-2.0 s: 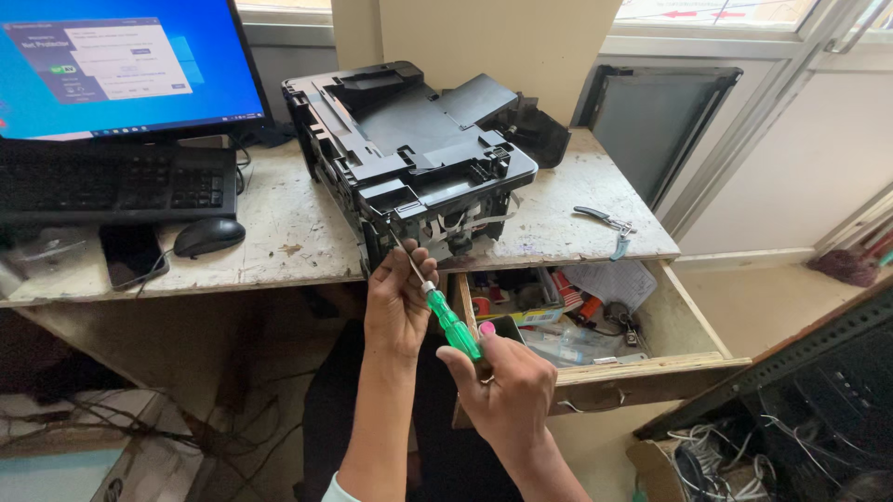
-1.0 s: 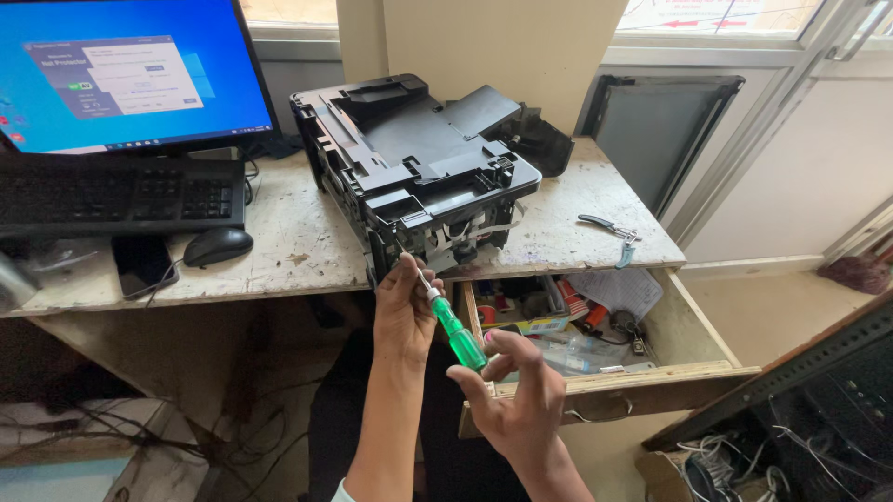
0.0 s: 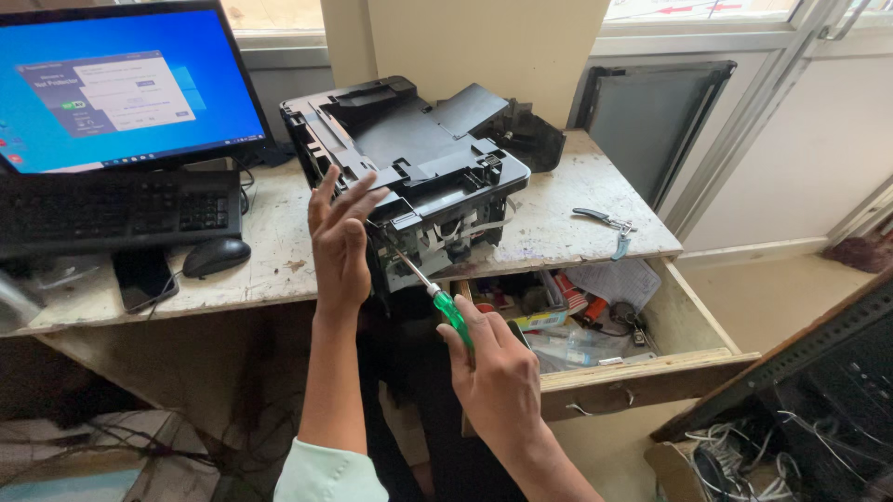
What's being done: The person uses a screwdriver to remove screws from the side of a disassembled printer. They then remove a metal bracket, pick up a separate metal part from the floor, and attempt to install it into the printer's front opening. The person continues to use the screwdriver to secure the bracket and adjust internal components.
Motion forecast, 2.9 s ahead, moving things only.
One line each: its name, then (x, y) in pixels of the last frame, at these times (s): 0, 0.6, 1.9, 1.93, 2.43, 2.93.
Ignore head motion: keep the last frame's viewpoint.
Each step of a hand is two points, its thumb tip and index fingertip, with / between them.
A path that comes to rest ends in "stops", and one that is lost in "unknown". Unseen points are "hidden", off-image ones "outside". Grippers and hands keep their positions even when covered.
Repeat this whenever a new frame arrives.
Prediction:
green-handled screwdriver: (438, 294) (452, 294) (603, 218) stops
black disassembled printer: (405, 170) (401, 165) (415, 163) stops
left hand: (356, 226)/(385, 202) (353, 219)/(399, 217) (397, 216)/(405, 211) (397, 215)/(406, 210) (397, 219)/(408, 214) (381, 218)/(395, 215)
right hand: (444, 331)/(461, 301) (474, 307)/(470, 293) (502, 198)/(494, 208) (502, 197)/(492, 205) (502, 190)/(489, 206) (505, 177)/(501, 188)

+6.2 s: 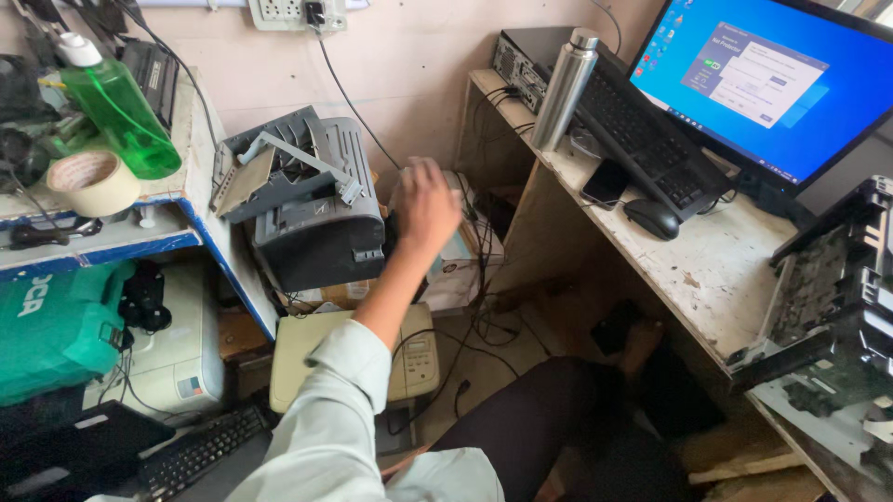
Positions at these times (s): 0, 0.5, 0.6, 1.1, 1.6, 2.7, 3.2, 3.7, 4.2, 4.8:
black disassembled printer: (837, 321) (837, 321) (837, 321) (837, 321) (837, 321) outside outside outside outside outside
long grey metal bracket: (303, 155) (303, 157) (316, 147) (686, 161) outside outside outside outside outside outside
left hand: (455, 192)/(426, 159) (360, 185)/(355, 182) (373, 190)/(371, 184) (588, 286)/(617, 275) outside outside outside outside outside (755, 352)/(806, 287)

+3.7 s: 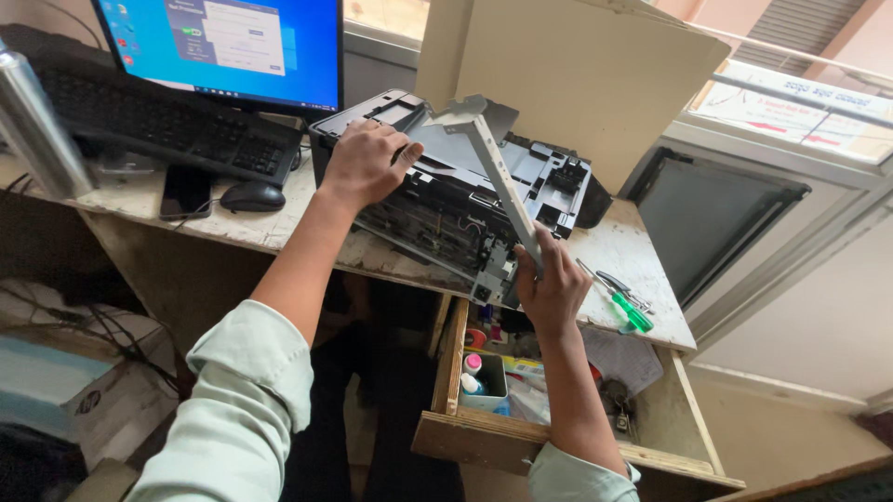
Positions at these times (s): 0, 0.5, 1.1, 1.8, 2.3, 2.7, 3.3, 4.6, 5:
long grey metal bracket: (508, 191) (548, 182) (447, 232) (438, 223) (452, 226) (450, 233) (452, 231) stops
left hand: (424, 147)/(405, 149) (408, 169)/(408, 166) (348, 245)/(326, 180) (364, 238)/(325, 182) (375, 246)/(328, 180) (376, 239)/(329, 179) (384, 249)/(360, 239) (380, 235)/(365, 246) (382, 236)/(369, 241)
right hand: (522, 245)/(537, 226) (561, 234)/(576, 214) (506, 253)/(504, 232) (497, 241)/(490, 233) (504, 246)/(497, 238) (498, 248)/(495, 235) (494, 246)/(503, 237) (523, 248)/(546, 252) (529, 249)/(549, 254)

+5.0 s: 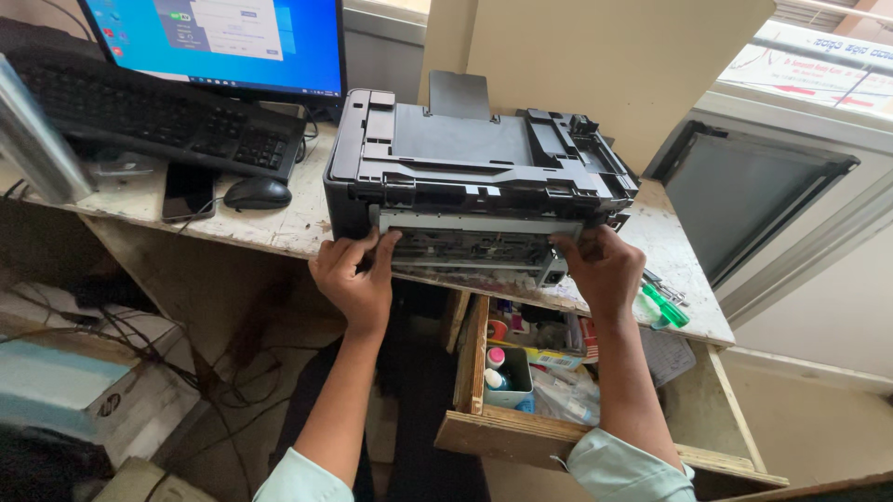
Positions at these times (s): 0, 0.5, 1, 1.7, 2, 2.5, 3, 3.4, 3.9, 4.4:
left hand: (398, 234)/(384, 239) (385, 245)/(328, 255) (391, 241)/(334, 245) (406, 231)/(357, 177) (417, 225)/(384, 178) (382, 214)/(380, 181) (406, 197)/(429, 152) (399, 201)/(406, 182) (400, 186)/(406, 177) (403, 190)/(407, 181)
right hand: (557, 238)/(579, 242) (558, 237)/(584, 237) (532, 243)/(548, 229) (537, 233)/(539, 229) (501, 246)/(497, 252) (465, 225)/(449, 238) (465, 225)/(446, 234) stops

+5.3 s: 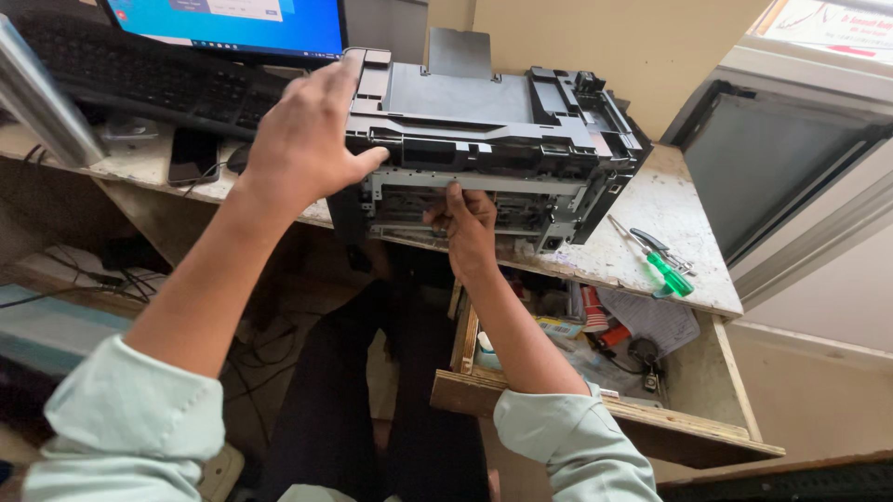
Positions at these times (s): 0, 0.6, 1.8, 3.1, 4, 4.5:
left hand: (380, 158)/(347, 58) (347, 172)/(321, 124) (345, 173)/(306, 114) stops

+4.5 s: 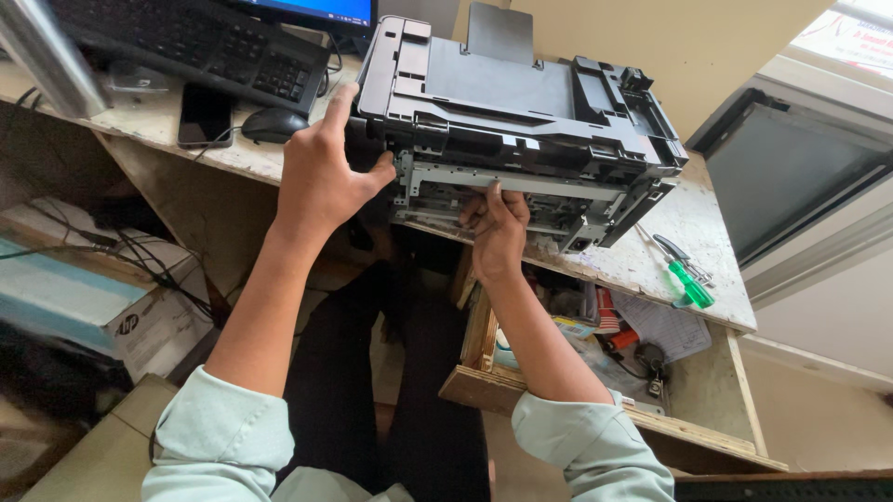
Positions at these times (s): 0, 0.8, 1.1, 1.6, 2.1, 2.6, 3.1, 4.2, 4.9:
long grey metal bracket: (511, 181) (522, 193) (541, 199) (517, 278) (461, 258) (395, 257) (435, 163) (442, 210) (467, 202)
left hand: (389, 153)/(355, 84) (401, 155)/(365, 85) (433, 221)/(439, 200) (414, 286)/(411, 268) (375, 267)/(377, 262) (307, 238)/(311, 234) (396, 266)/(388, 262) (313, 244)/(292, 229) (352, 211)/(350, 219)
right hand: (499, 183)/(484, 188) (487, 204)/(474, 211) (489, 216)/(463, 210) (439, 286)/(433, 245) (411, 294)/(409, 277) (345, 340)/(355, 287) (385, 242)/(417, 220) (485, 213)/(459, 187) (444, 215)/(442, 222)

